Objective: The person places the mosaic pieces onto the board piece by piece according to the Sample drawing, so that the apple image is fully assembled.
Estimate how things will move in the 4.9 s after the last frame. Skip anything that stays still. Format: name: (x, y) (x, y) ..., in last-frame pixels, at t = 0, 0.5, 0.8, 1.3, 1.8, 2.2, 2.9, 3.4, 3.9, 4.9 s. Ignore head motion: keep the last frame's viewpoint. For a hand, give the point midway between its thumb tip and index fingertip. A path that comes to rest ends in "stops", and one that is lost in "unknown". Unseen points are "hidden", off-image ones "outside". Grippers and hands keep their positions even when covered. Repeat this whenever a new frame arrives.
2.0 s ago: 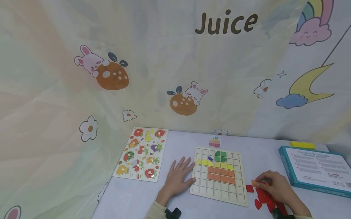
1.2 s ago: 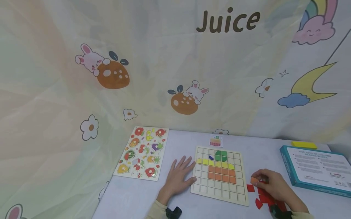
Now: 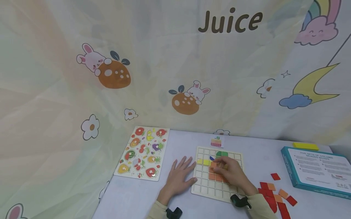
orange square tile: (214, 165) (207, 168) stops
orange square tile: (271, 187) (271, 187) (271, 187) (271, 187) (271, 187) (271, 187) (274, 183) (261, 179) (232, 175) (206, 174)
right hand: (215, 166) (207, 169) (207, 169) (208, 169) (247, 173) (271, 187) (274, 188) (260, 179) (231, 177) (206, 176)

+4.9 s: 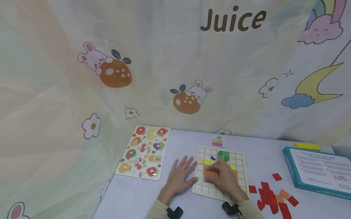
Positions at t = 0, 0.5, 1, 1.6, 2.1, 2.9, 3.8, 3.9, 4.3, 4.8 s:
orange square tile: (280, 198) (280, 198) (280, 198) (280, 198) (280, 198) (281, 200) (244, 174) (238, 172) (213, 166) (201, 167)
right hand: (207, 176) (207, 176) (207, 176) (248, 178) (278, 198) (278, 202) (246, 174) (239, 171) (215, 167) (202, 167)

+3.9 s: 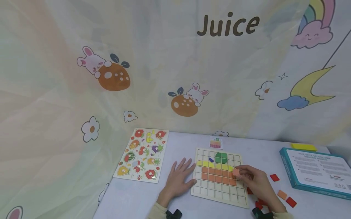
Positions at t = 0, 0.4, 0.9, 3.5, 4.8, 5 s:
orange square tile: (236, 173) (212, 168) (200, 168) stops
orange square tile: (282, 195) (282, 195) (282, 195) (281, 190) (202, 175) (200, 175)
right hand: (237, 173) (213, 169) (201, 169) (284, 197) (204, 175) (200, 175)

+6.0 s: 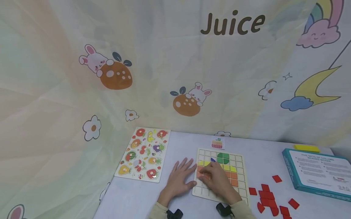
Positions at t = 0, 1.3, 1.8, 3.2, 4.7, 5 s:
red square tile: (253, 191) (253, 191) (253, 191) (211, 178) (199, 182) (199, 182)
right hand: (201, 176) (267, 188) (254, 193) (213, 180) (202, 184) (227, 178)

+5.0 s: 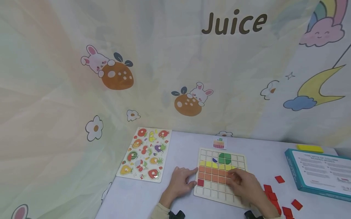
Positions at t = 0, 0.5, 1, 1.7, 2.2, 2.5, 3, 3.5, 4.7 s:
red square tile: (268, 189) (268, 189) (269, 188) (272, 183) (249, 178) (231, 182) (210, 183) stops
right hand: (228, 178) (268, 188) (269, 192) (270, 185) (251, 179) (233, 183) (210, 186) (209, 188) (271, 172)

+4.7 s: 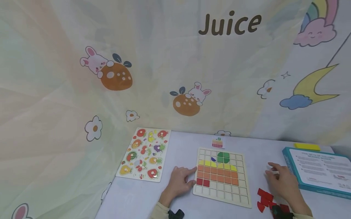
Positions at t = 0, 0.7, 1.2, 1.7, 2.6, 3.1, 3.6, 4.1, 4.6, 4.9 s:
red square tile: hidden (271, 177) (251, 171) (223, 180) (214, 184) stops
right hand: (269, 170) (271, 176) (253, 173) (224, 182) (215, 187) (215, 187) (215, 187) (216, 187) (257, 189) (260, 195)

